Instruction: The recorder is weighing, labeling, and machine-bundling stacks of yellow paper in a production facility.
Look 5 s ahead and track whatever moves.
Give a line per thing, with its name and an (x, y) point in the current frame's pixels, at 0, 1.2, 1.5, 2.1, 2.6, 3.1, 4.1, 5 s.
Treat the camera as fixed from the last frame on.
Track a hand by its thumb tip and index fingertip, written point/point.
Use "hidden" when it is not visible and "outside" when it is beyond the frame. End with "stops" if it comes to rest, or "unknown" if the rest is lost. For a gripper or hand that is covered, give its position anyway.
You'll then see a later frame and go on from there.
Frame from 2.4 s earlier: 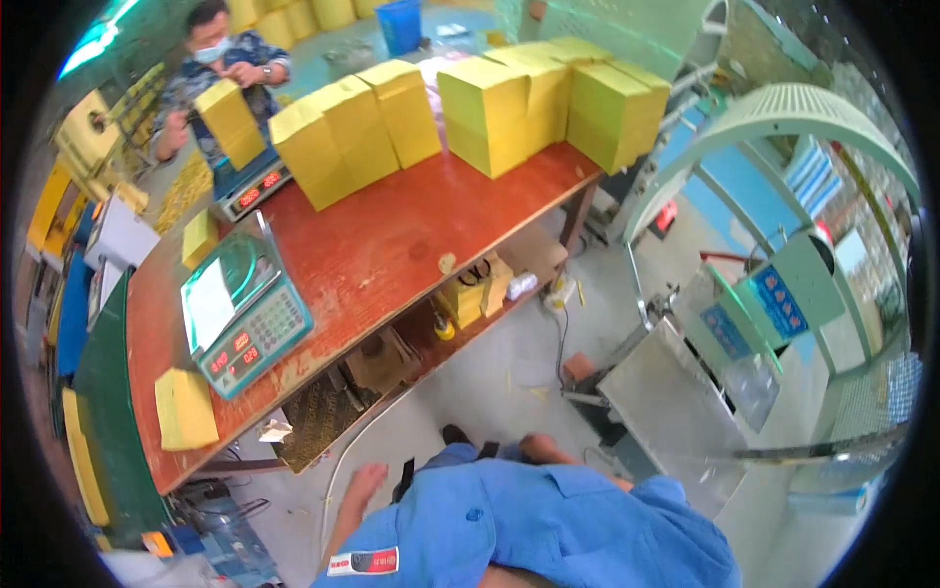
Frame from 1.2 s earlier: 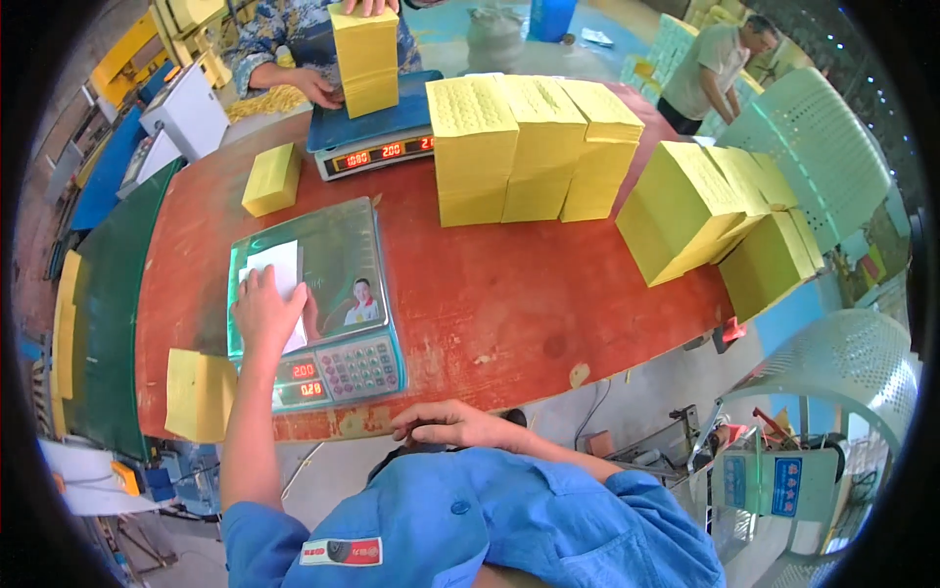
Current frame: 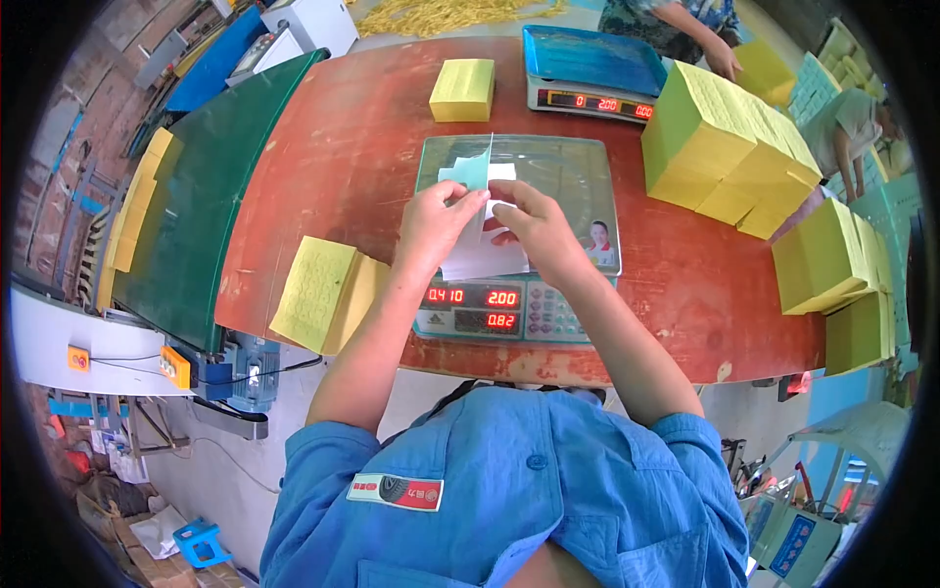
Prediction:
white paper sheet: hidden hidden hidden hidden hidden (475, 197) (416, 178) (847, 231)
white paper sheet: hidden hidden hidden hidden hidden (492, 198) (563, 191) (760, 319)
left hand: (482, 195)/(472, 208) (466, 208)/(462, 218) (471, 203)/(462, 210) (479, 194)/(477, 195) (482, 200)/(477, 201) (470, 203)/(472, 205) (388, 200)/(402, 194) (846, 211)/(846, 208)
right hand: (499, 209)/(490, 190) (504, 203)/(501, 187) (502, 210)/(503, 185) (495, 216)/(493, 190) (496, 220)/(494, 194) (506, 220)/(506, 187) (592, 198)/(602, 207) (769, 330)/(770, 339)

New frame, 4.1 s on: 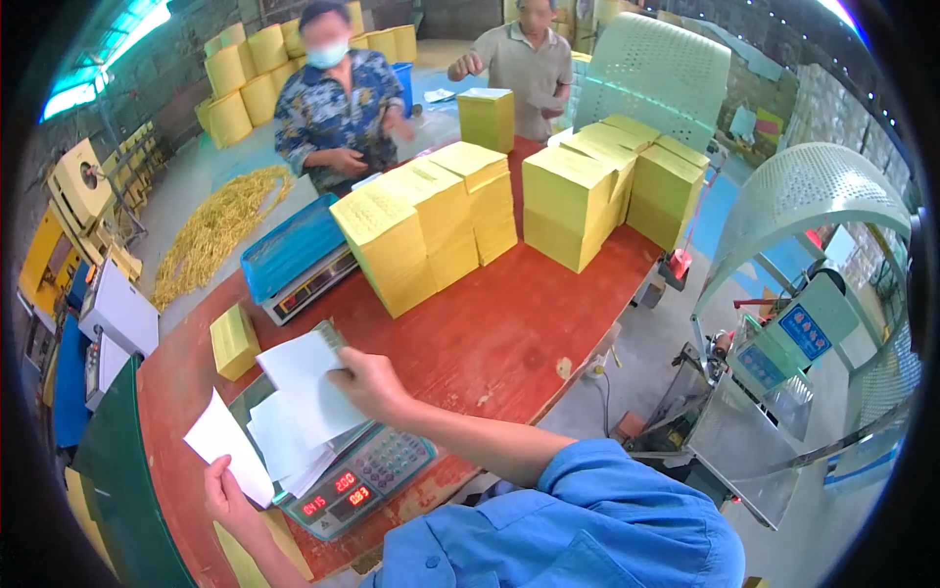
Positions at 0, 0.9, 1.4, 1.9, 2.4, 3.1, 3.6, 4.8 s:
yellow paper stack: (566, 209) (566, 209) (566, 209) (566, 209) (558, 211) (569, 263) (561, 339) (505, 343)
white paper sheet: (229, 447) (557, 163) (558, 174) (559, 175) (545, 179) (567, 232) (600, 314) hidden
white paper sheet: (313, 385) (564, 296) (567, 298) (566, 297) (580, 302) (593, 321) (609, 359) (570, 293)
left hand: (225, 472)/(229, 463) (539, 153)/(539, 151) (534, 170)/(537, 174) (541, 168)/(540, 173) (541, 144)/(522, 145) (569, 207)/(554, 198) (617, 285)/(617, 249) (431, 371)/(441, 358)
right hand: (333, 373)/(347, 371) (579, 293)/(588, 295) (581, 297)/(590, 297) (582, 296)/(589, 296) (595, 290)/(588, 285) (607, 314)/(600, 307) (603, 377)/(594, 372) (584, 304)/(563, 287)

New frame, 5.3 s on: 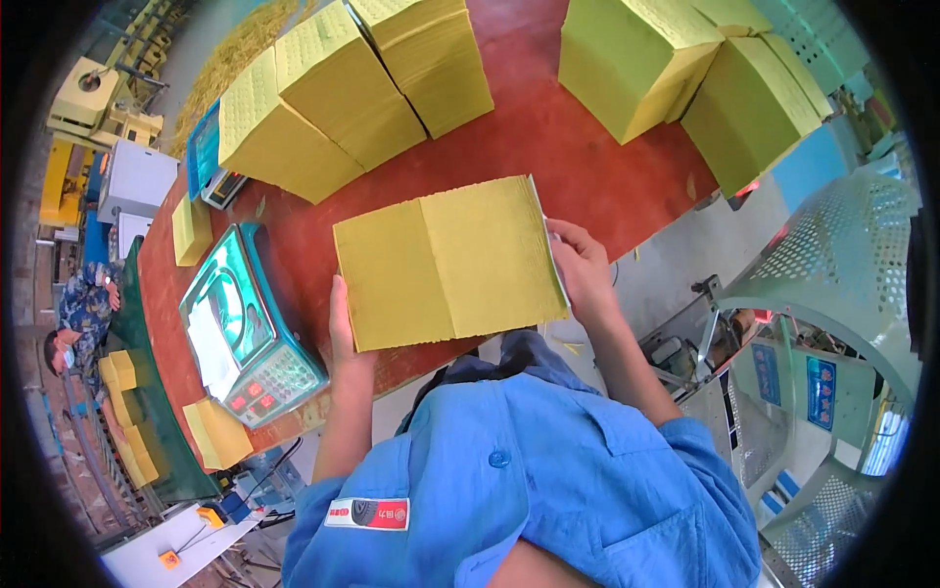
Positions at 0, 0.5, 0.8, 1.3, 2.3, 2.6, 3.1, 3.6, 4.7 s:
yellow paper stack: (449, 262) (449, 263) (450, 263) (458, 252) (674, 486) (693, 478) (690, 483) (737, 453) (733, 454)
white paper sheet: (546, 238) (549, 243) (564, 272) (571, 251) hidden hidden hidden hidden hidden
left hand: (335, 278)/(367, 255) (336, 277)/(371, 255) (335, 279)/(368, 257) (347, 256)/(379, 246) (674, 462)/(672, 449) (705, 460)/(698, 454) (704, 466)/(702, 459) (754, 440)/(751, 430) (750, 454)/(745, 441)
right hand: (555, 248)/(544, 229) (557, 233)/(535, 221) (548, 236)/(531, 212) (566, 215)/(541, 201) (692, 530)/(697, 512) (709, 515)/(712, 499) (712, 522)/(716, 503) (750, 500)/(751, 481) (744, 494)/(745, 476)

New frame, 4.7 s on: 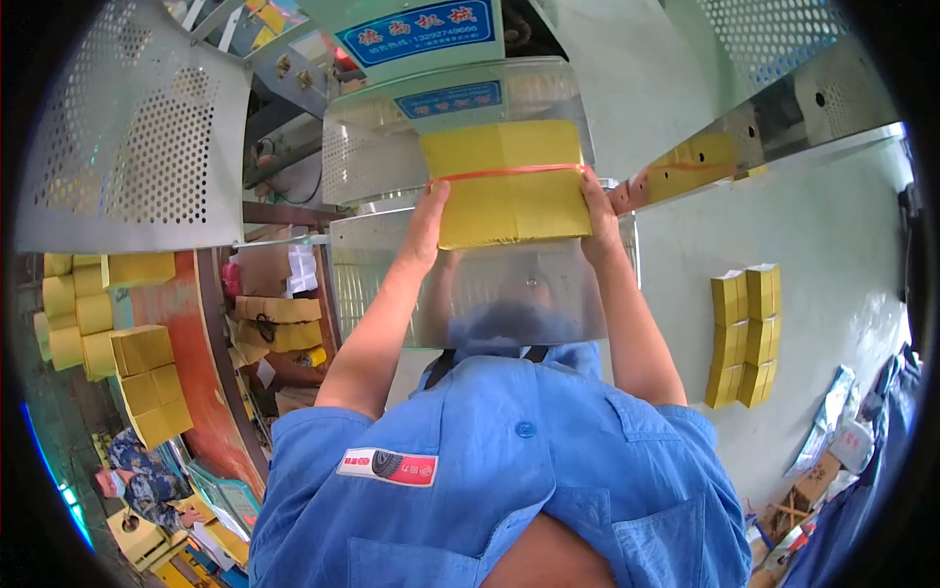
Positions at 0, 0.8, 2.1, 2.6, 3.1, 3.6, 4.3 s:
yellow paper stack: (508, 185) (501, 188) (481, 257) (494, 259) (647, 383) (757, 398) (757, 324)
white paper sheet: hidden hidden (562, 229) (578, 241) hidden hidden hidden
left hand: (445, 184)/(460, 175) (438, 192)/(454, 184) (399, 237)/(421, 235) (428, 226)/(440, 225) (633, 328)/(632, 325) (779, 350)/(765, 351) (766, 306)/(755, 296)
right hand: (590, 176)/(570, 165) (589, 175)/(588, 160) (564, 249)/(562, 255) (579, 256)/(578, 260) (682, 397)/(679, 379) (756, 419)/(754, 407) (749, 352)/(743, 344)

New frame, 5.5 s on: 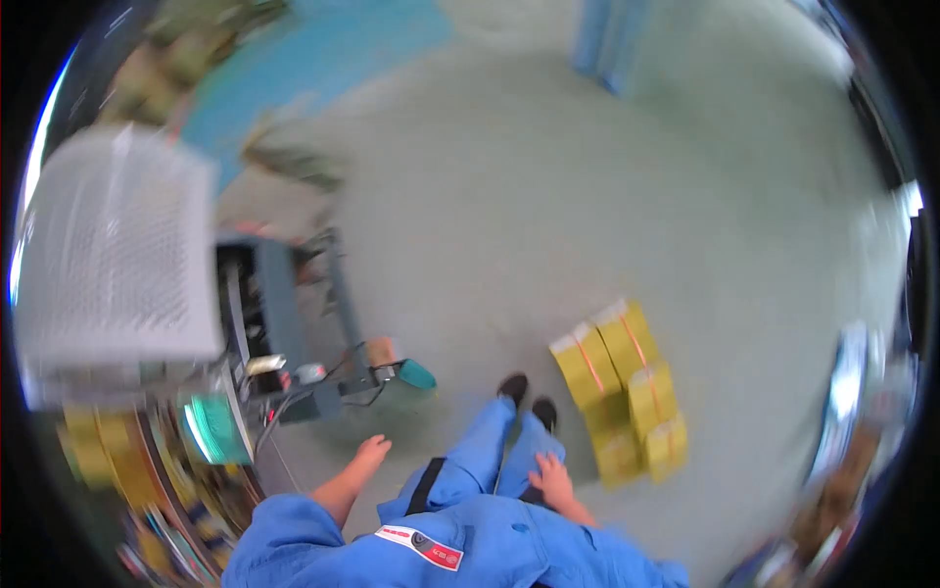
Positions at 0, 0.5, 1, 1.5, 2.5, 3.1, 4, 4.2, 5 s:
white paper sheet: hidden hidden hidden hidden hidden (189, 556) (182, 556) (182, 555) (170, 554)
white paper sheet: hidden hidden hidden hidden hidden hidden hidden (182, 552) (163, 534)
left hand: (388, 442)/(383, 437) (468, 568)/(469, 568) (393, 579)/(396, 580) (253, 555)/(255, 553) (182, 546)/(187, 553) (189, 558)/(191, 558) (179, 555)/(184, 554) (181, 555)/(185, 555) (173, 559)/(172, 557)
right hand: (528, 476)/(538, 457) (484, 441)/(476, 431) (325, 474)/(331, 473) (242, 469)/(247, 467) (193, 522)/(197, 523) (169, 540)/(173, 543) (183, 551)/(184, 551) (181, 551)/(184, 552) (161, 526)/(163, 524)

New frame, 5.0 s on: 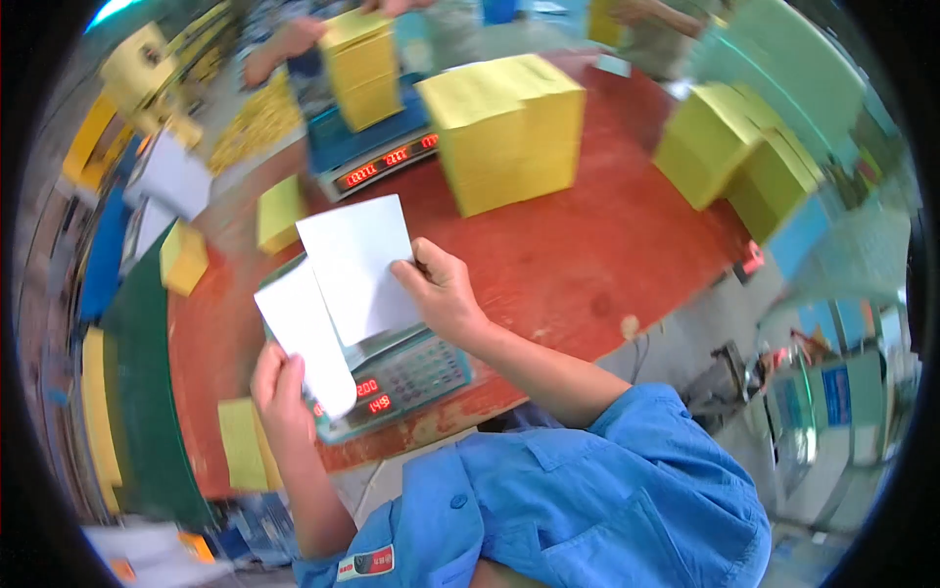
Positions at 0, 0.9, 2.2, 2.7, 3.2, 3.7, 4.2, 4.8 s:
yellow paper stack: (540, 125) (540, 125) (540, 125) (493, 153) (552, 181) (637, 290) (625, 307) (587, 267)
white paper sheet: (304, 335) (463, 67) (486, 89) (500, 101) (574, 138) (670, 263) (662, 297) hidden
white paper sheet: (361, 268) (596, 270) (600, 276) (512, 143) (570, 193) (675, 309) (633, 399) (682, 308)
left hand: (295, 358)/(303, 352) (437, 71)/(429, 67) (454, 61)/(446, 61) (505, 92)/(482, 73) (586, 140)/(565, 108) (687, 290)/(688, 229) (678, 302)/(692, 257) (502, 228)/(517, 213)
right hand: (394, 265)/(408, 273) (618, 263)/(612, 254) (619, 265)/(607, 262) (515, 138)/(502, 136) (569, 181)/(558, 178) (667, 293)/(668, 296) (636, 379)/(628, 385) (674, 302)/(674, 304)

